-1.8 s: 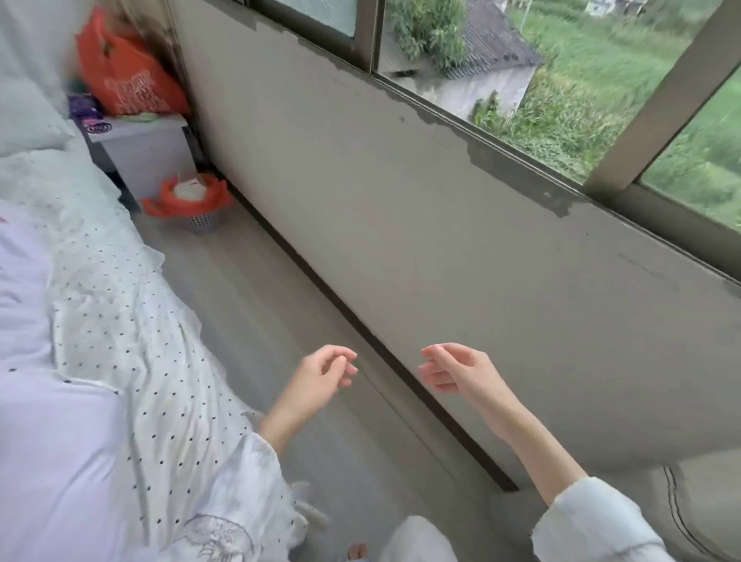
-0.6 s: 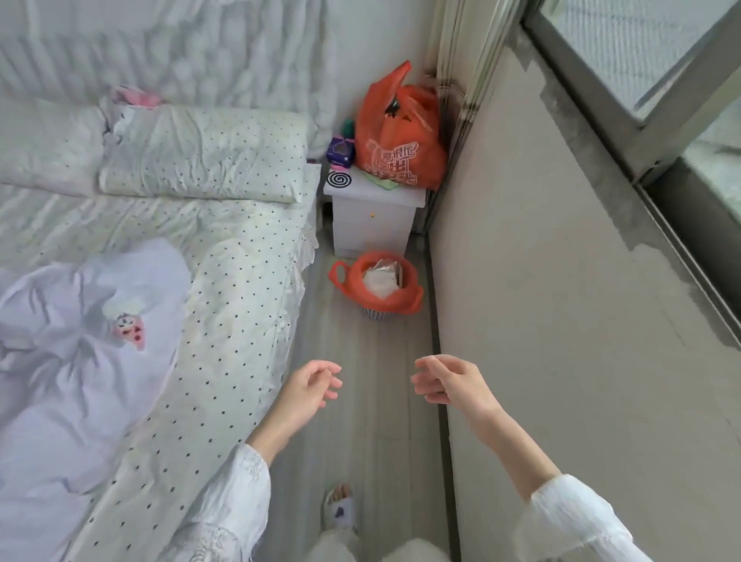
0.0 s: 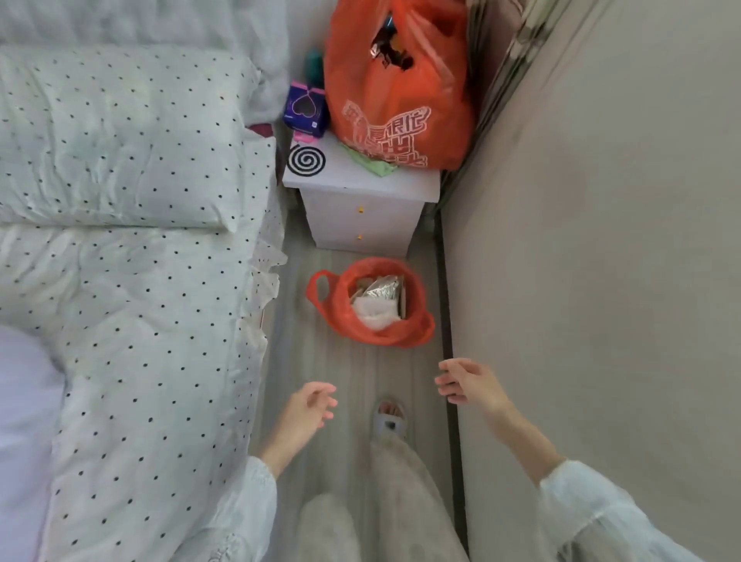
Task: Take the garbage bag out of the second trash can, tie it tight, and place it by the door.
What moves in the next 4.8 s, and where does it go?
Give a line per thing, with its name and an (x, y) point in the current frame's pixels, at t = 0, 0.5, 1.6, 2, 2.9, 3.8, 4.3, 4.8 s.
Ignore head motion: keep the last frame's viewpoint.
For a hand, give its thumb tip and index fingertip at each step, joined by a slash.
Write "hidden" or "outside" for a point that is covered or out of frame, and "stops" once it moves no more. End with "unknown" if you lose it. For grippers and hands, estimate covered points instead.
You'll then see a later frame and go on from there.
red plastic garbage bag: (374, 304) (374, 304) (372, 300) (380, 287) (388, 264) (396, 236) (409, 367) (379, 456)
left hand: (323, 391)/(336, 393) (337, 340)/(339, 338) (324, 319)/(324, 318) (338, 290)/(339, 287) (365, 234)/(365, 234) (386, 194)/(390, 202) (366, 312)/(362, 305) (362, 421)/(365, 414)
right hand: (449, 363)/(437, 368) (427, 316)/(434, 321) (412, 315)/(410, 311) (438, 286)/(434, 276) (431, 245)/(427, 251) (458, 208)/(449, 212) (504, 336)/(493, 335) (430, 423)/(427, 412)

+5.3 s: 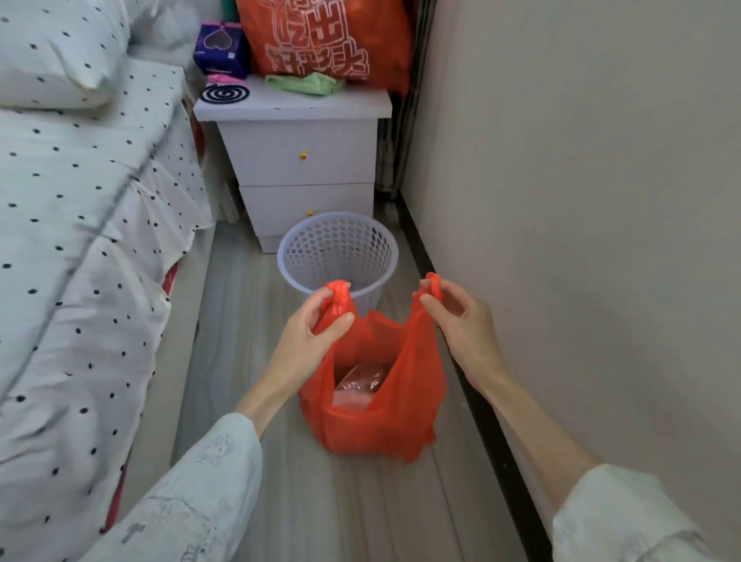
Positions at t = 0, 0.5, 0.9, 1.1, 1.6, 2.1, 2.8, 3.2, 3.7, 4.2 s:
red plastic garbage bag: (373, 385) (364, 433) (353, 457) (349, 455) (341, 456) (319, 472) (339, 455) (335, 451) (339, 433) (341, 480)
left hand: (353, 318)/(354, 288) (336, 332)/(319, 292) (296, 331)/(284, 323) (272, 332)/(247, 319) (310, 340)/(302, 335) (292, 324)/(287, 333) (338, 407)/(339, 395) (299, 372)/(317, 378) (276, 355)/(287, 365) (307, 372)/(322, 380)
right hand: (419, 299)/(415, 283) (381, 343)/(427, 301) (393, 388)/(423, 352) (399, 404)/(437, 352) (371, 376)/(392, 344) (282, 431)/(302, 430) (337, 382)/(337, 393) (367, 377)/(370, 375) (410, 361)/(405, 376) (391, 384)/(380, 394)

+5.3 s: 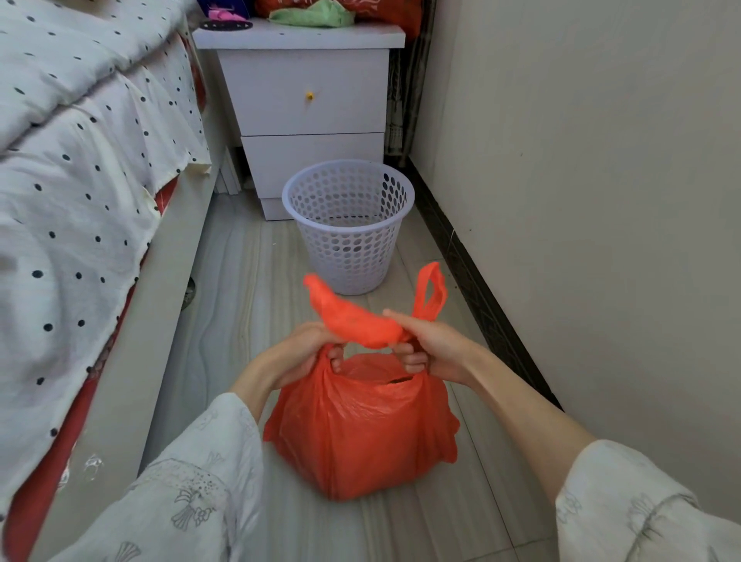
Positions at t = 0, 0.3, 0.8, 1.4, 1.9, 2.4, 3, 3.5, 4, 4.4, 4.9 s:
red plastic garbage bag: (361, 423) (362, 420) (359, 419) (360, 418) (364, 425) (390, 437) (381, 422) (384, 418) (429, 426) (407, 400) (387, 430)
left hand: (362, 345)/(356, 343) (353, 338)/(345, 341) (362, 310)/(378, 323) (315, 272)/(315, 278) (264, 308)/(276, 314) (259, 330)/(268, 333) (290, 322)/(283, 327) (338, 313)/(355, 328) (412, 310)/(412, 332) (377, 289)/(375, 317) (357, 271)/(366, 291)
right hand: (380, 311)/(395, 342) (392, 332)/(393, 321) (395, 313)/(395, 297) (405, 294)/(385, 313) (491, 327)/(485, 344) (509, 342)/(498, 365) (419, 342)/(417, 347) (439, 320)/(417, 328) (483, 325)/(482, 335) (440, 301)/(435, 315) (379, 367)/(362, 362)

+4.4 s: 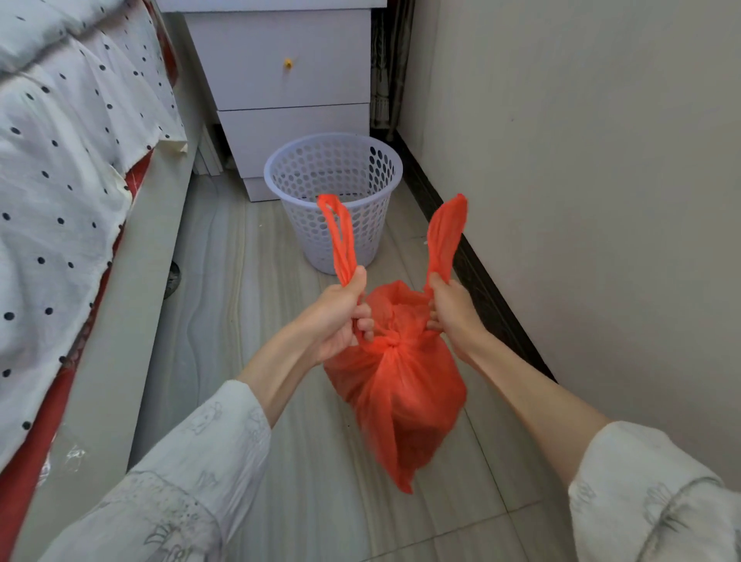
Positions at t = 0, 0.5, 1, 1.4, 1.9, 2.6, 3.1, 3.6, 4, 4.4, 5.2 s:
red plastic garbage bag: (399, 377) (380, 407) (377, 432) (388, 413) (392, 399) (391, 405) (386, 416) (384, 413) (374, 416) (374, 390) (376, 397)
left hand: (365, 265)/(364, 293) (344, 246)/(353, 268) (348, 309)/(349, 304) (385, 335)/(361, 355) (418, 375)/(384, 376) (378, 370)/(387, 357) (385, 379)/(387, 376) (382, 363)/(381, 365) (377, 359)/(377, 361) (370, 352)/(372, 357) (371, 360)/(376, 358)
right hand: (431, 276)/(426, 290) (371, 344)/(353, 341) (362, 332)/(369, 371) (384, 332)/(381, 355) (412, 310)/(401, 329) (394, 367)/(389, 364) (392, 383)/(387, 373) (382, 348)/(386, 354) (390, 348)/(388, 344) (382, 343)/(372, 334) (386, 363)/(385, 351)

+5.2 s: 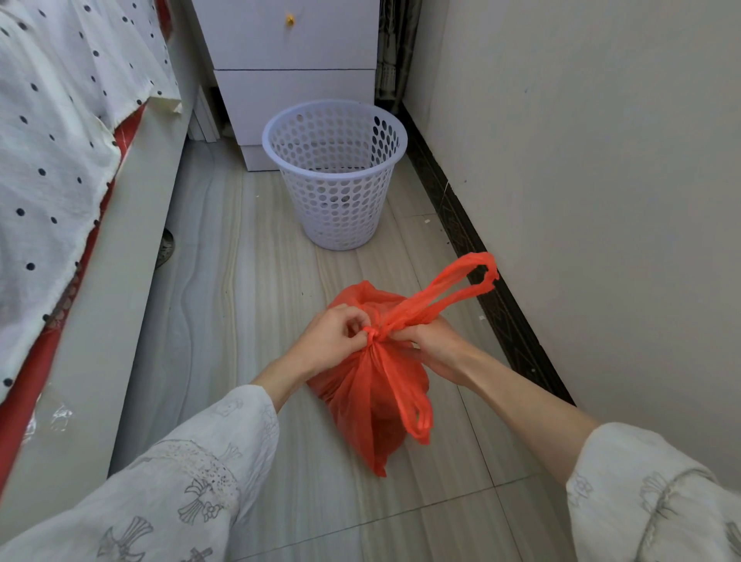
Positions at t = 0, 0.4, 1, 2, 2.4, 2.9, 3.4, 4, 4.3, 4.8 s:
red plastic garbage bag: (370, 371) (376, 367) (387, 368) (393, 308) hidden hidden hidden hidden hidden hidden
left hand: (367, 334)/(372, 333) (367, 322)/(367, 316) (382, 331)/(373, 343) (364, 323)/(349, 340) unknown
right hand: (383, 337)/(382, 325) (393, 312)/(394, 308) (405, 309)/(411, 314) (456, 271)/(449, 260) unknown

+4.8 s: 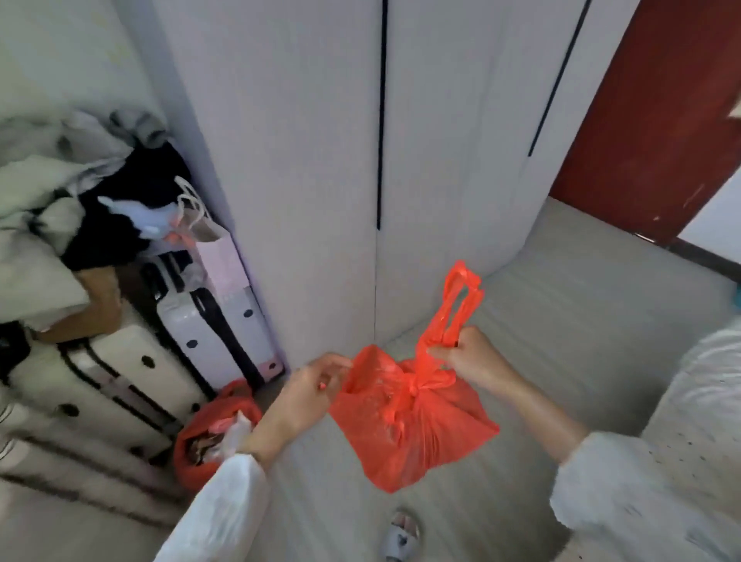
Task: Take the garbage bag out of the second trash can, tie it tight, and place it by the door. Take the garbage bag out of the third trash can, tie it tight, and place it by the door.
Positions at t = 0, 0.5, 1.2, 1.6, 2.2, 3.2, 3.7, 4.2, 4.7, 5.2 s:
red plastic garbage bag: (411, 417) (529, 234) (618, 150) (659, 128) (647, 101) (537, 146) (514, 173) (513, 172) (513, 172) hidden
left hand: (348, 372)/(358, 372) (480, 209)/(487, 210) (596, 142)/(599, 146) (636, 121)/(632, 129) (625, 106)/(625, 110) (539, 141)/(541, 141) (522, 171)/(522, 173) (531, 156)/(532, 155) (572, 126)/(568, 124) (647, 131)/(644, 129)
right hand: (427, 354)/(425, 356) (543, 213)/(542, 220) (645, 141)/(643, 147) (669, 126)/(666, 127) (646, 104)/(646, 104) (544, 148)/(541, 152) (518, 172)/(516, 174) (530, 149)/(528, 153) (565, 109)/(565, 112) (628, 120)/(627, 127)

